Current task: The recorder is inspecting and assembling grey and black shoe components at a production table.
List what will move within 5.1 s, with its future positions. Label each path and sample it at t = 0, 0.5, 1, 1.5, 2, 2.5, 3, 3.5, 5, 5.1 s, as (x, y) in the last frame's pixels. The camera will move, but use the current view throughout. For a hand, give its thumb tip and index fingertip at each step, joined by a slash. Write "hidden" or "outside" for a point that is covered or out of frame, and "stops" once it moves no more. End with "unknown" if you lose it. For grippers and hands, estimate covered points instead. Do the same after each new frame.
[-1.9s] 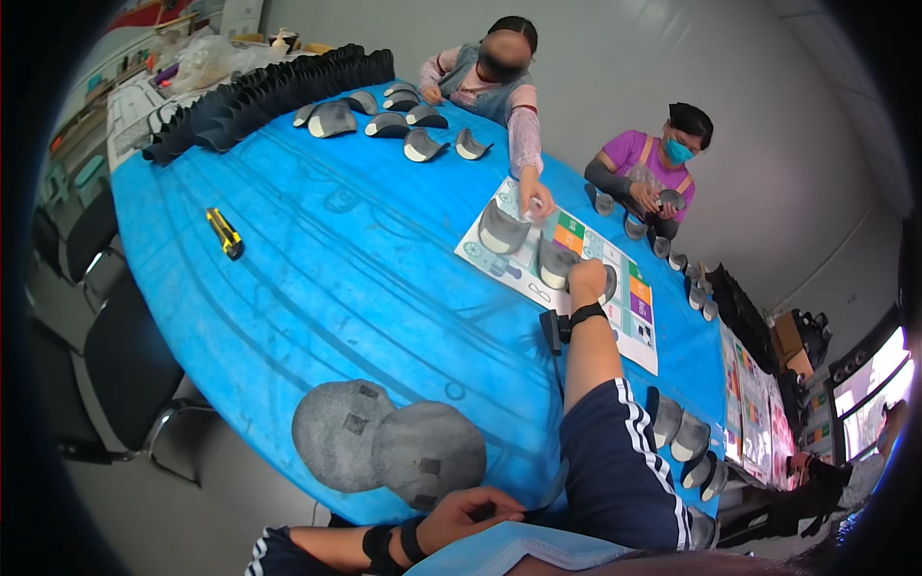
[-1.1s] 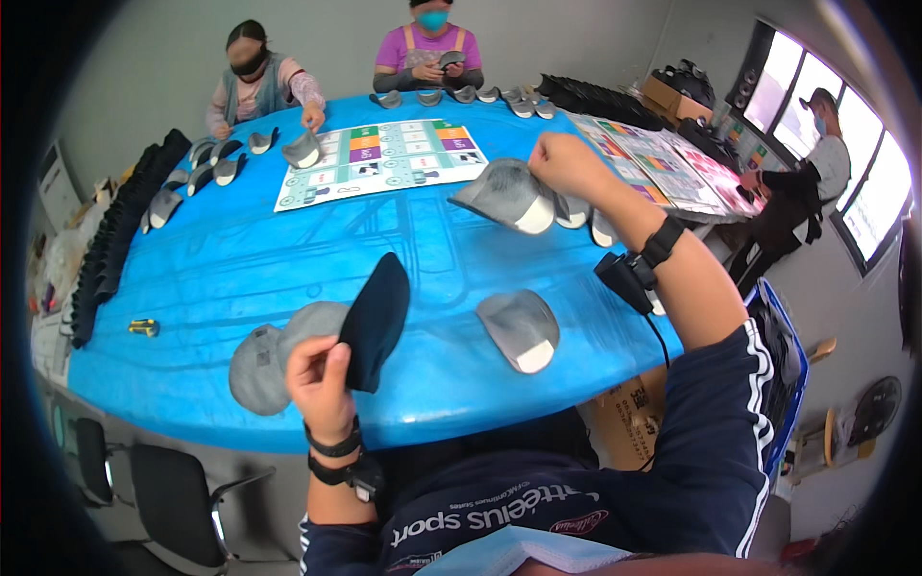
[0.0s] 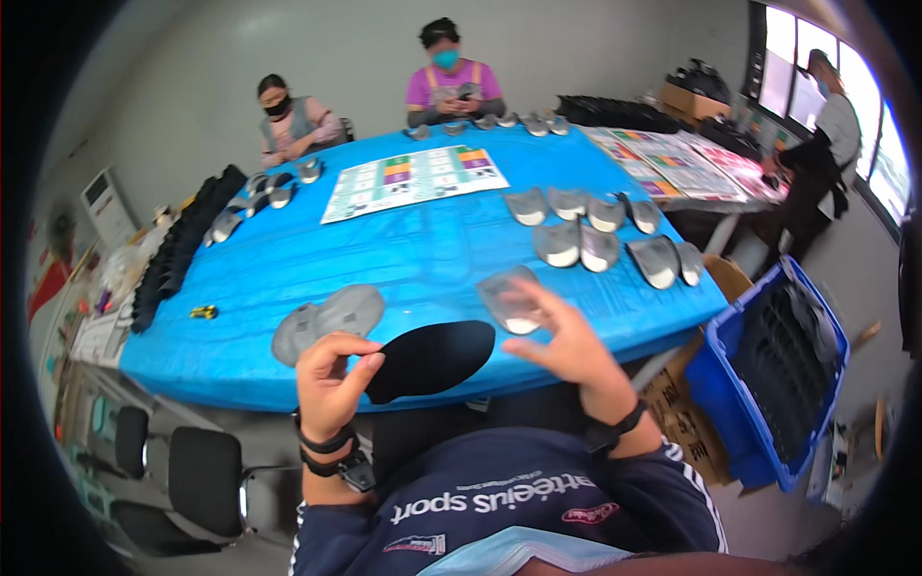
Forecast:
black and grey felt lining piece: (429, 360) (481, 353) (479, 371) (476, 384) (474, 386) (473, 389) (485, 391) (477, 391) (534, 289) (513, 296)
grey curved shoe piece with white tape: (510, 297) (510, 297) (510, 297) (510, 297) (510, 297) (510, 297) (510, 297) (510, 297) (501, 340) (502, 346)
left hand: (376, 356)/(371, 346) (474, 402)/(469, 374) (442, 386)/(436, 375) (459, 410)/(426, 393) (457, 411)/(423, 394) (445, 388)/(433, 374) (457, 394)/(451, 383) (445, 383)/(442, 378) (476, 374)/(487, 359) (487, 378)/(499, 364)
right hand: (505, 336)/(509, 283) (502, 351)/(510, 340) (518, 361)/(520, 324) (522, 372)/(511, 340) (515, 367)/(505, 343) (517, 360)/(515, 346) (523, 357)/(522, 349) (525, 360)/(523, 352) (590, 290)/(592, 289) (569, 287)/(573, 286)

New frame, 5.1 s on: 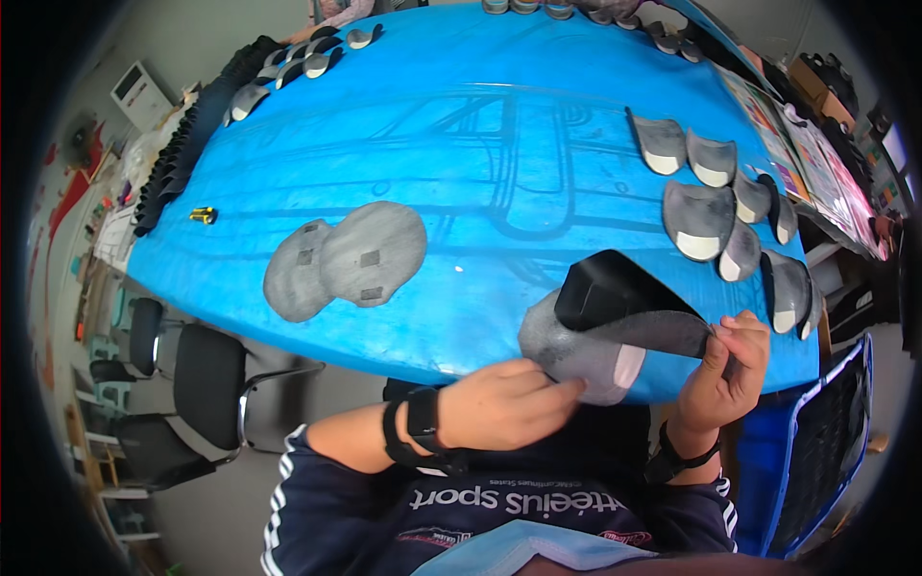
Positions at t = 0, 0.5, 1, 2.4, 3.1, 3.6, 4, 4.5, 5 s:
black and grey felt lining piece: (625, 302) (611, 303) (626, 323) (584, 350) (575, 355) (577, 356) stops
grey curved shoe piece with white tape: (581, 354) (581, 381) (572, 359) (584, 331) stops
left hand: (548, 402)/(572, 392) (562, 421)/(588, 430) (586, 403)/(582, 402) (519, 390)/(539, 284) (511, 395)/(533, 294) (510, 396)/(531, 311) (499, 392)/(517, 373) (520, 396)/(516, 329) (514, 393)/(520, 328)
right hand: (708, 326)/(715, 330) (691, 319)/(698, 322) (712, 327)/(713, 327) (664, 354)/(675, 357) (645, 371)/(656, 367) (642, 372)/(653, 365) (655, 364)/(668, 361) (651, 381)/(670, 372) (649, 382)/(661, 373)

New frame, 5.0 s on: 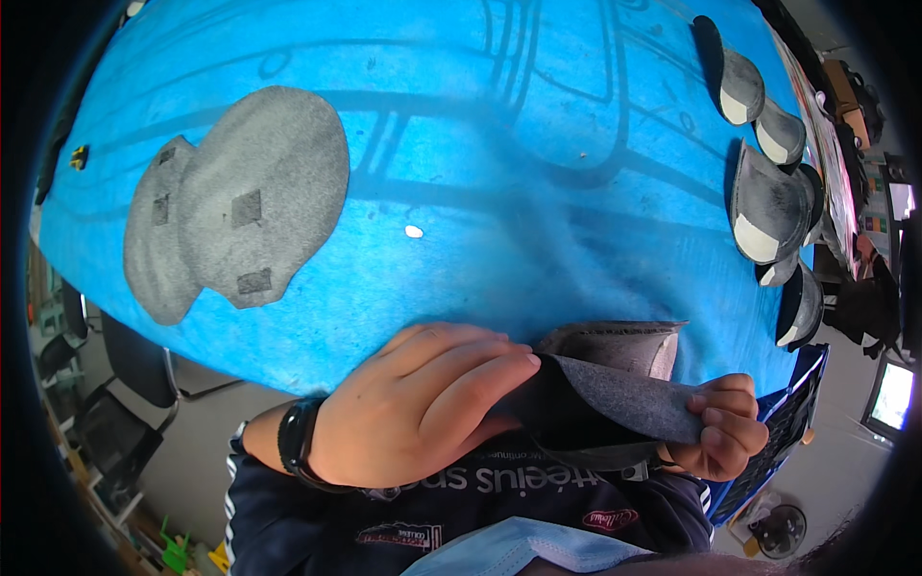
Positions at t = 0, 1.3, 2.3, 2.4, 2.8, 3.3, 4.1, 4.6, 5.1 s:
black and grey felt lining piece: (602, 402) (598, 400) (602, 389) (600, 389) (612, 392) (633, 396) (629, 382) (623, 377) (623, 376)
left hand: (499, 423)/(526, 353) (491, 414)/(517, 359) (489, 424)/(512, 412) (485, 421)/(512, 408) (550, 440)/(590, 425) (555, 404)/(609, 401) (540, 389)/(578, 391) (565, 405)/(613, 396) (573, 397)/(619, 392)
right hand: (677, 433)/(697, 431) (675, 428)/(695, 427) (667, 420)/(686, 421) (667, 419)/(685, 420) (656, 401)/(681, 415) (653, 418)/(682, 397) (675, 372)/(680, 367) (659, 365)/(668, 365) (660, 352)/(669, 353)

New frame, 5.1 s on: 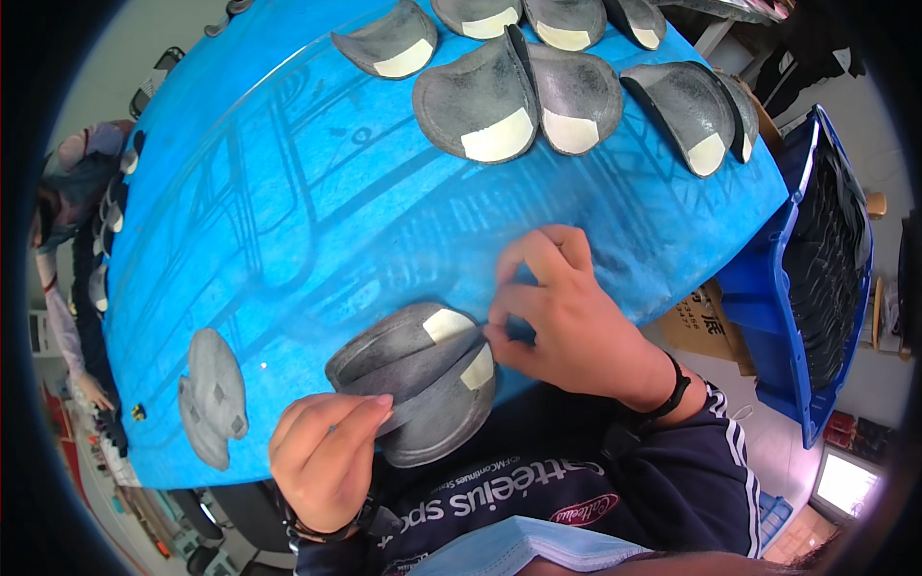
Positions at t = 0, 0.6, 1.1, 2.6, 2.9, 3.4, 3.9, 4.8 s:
black and grey felt lining piece: (422, 377) (306, 464) hidden (408, 511) (412, 520) (422, 530) (425, 540) (444, 574)
grey curved shoe piece with white tape: (413, 382) (322, 439) (246, 520) (409, 472) (396, 476) (408, 486) (405, 497) outside
left hand: (377, 414)/(380, 400) (253, 470)/(252, 447) (229, 529)/(207, 490) (410, 564)/(359, 544) (370, 530)/(319, 505) (369, 526)/(355, 516) (359, 530)/(355, 517) (391, 559)/(407, 557)
right hand: (505, 319)/(503, 316) (527, 241)/(536, 184) (559, 365)/(569, 350) (432, 458)/(401, 432) (448, 488)/(410, 469) (455, 506)/(425, 484) (459, 508)/(428, 504) (475, 537)/(414, 553)

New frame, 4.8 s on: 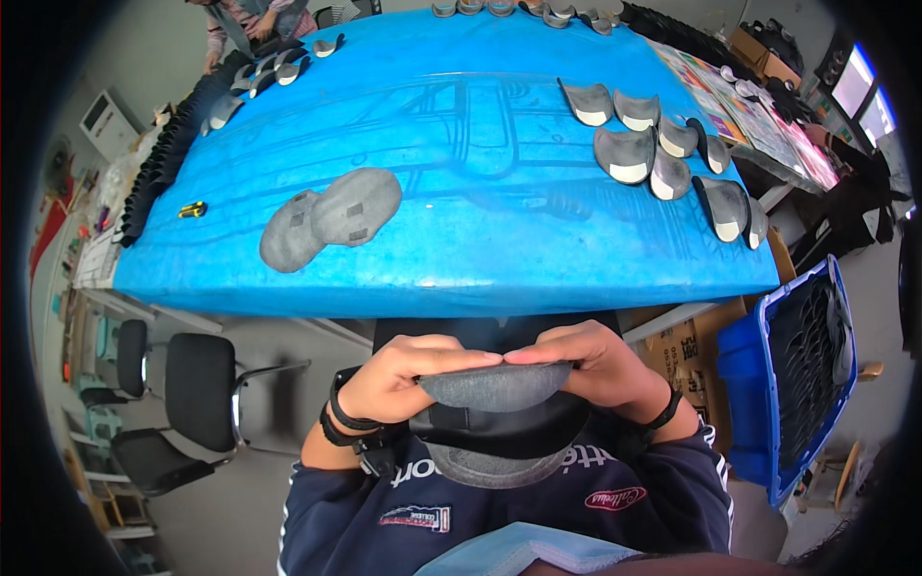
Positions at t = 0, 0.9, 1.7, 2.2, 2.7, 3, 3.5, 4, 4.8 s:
black and grey felt lining piece: (497, 409) (503, 412) (508, 414) (506, 407) (488, 365) (501, 355) (533, 332) (502, 330) (510, 377)
grey curved shoe piece with white tape: (497, 464) (500, 470) (502, 465) (498, 457) (471, 405) (520, 326) (542, 281) (495, 292) (506, 341)
left hand: (450, 382)/(496, 355) (455, 382)/(498, 361) (470, 385)/(485, 371) (454, 367)/(456, 358) (426, 320)/(426, 312) (487, 341)/(487, 294) (475, 309)/(489, 275) (463, 318)/(448, 272) (455, 343)/(448, 326)
right hand: (539, 382)/(501, 356) (537, 381)/(513, 361) (540, 373)/(530, 365) (553, 361)/(581, 313) (550, 332)/(591, 283) (520, 321)/(502, 294) (569, 272)/(579, 236) (539, 321)/(542, 279) (551, 340)/(551, 324)

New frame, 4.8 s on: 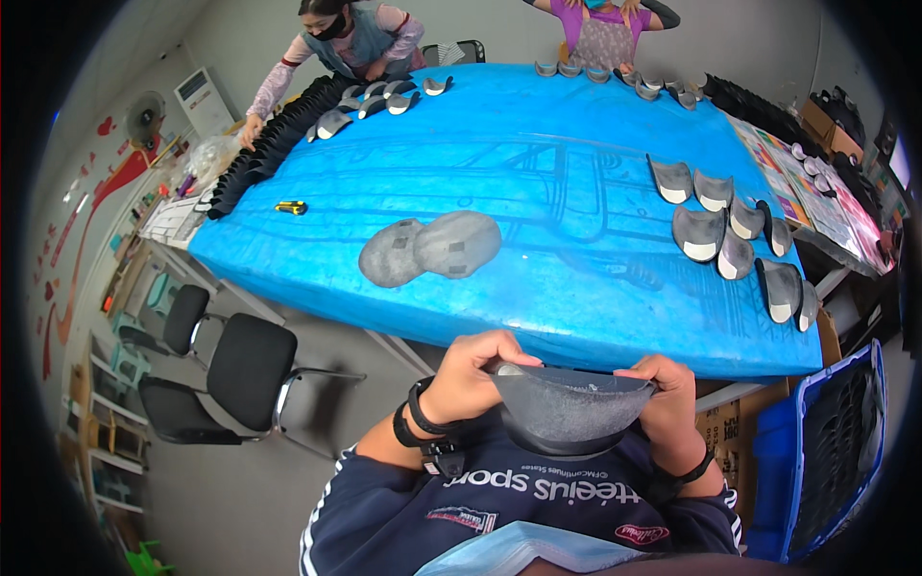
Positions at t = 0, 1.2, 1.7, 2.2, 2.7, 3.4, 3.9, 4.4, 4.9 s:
black and grey felt lining piece: (571, 413) (570, 413) (556, 422) (553, 415) (553, 433) (555, 436) (561, 420) (564, 414) (578, 404)
grey curved shoe piece with white tape: (573, 382) (578, 372) (563, 386) (559, 379) (559, 399) (561, 406) (567, 381) (574, 377) (587, 370)
left hand: (531, 375)/(528, 359) (515, 372)/(516, 370) (537, 393)/(556, 371) (525, 389)/(553, 364) (529, 403)/(552, 385) (534, 407)/(551, 391) (521, 382)/(530, 373) (508, 373)/(515, 361) (517, 368)/(529, 350)
right hand: (611, 388)/(615, 373) (627, 385)/(614, 361) (594, 400)/(582, 375) (585, 395)/(570, 364) (587, 411)/(574, 387) (577, 407)/(572, 393) (604, 388)/(603, 375) (630, 374)/(630, 354) (641, 362)/(641, 343)

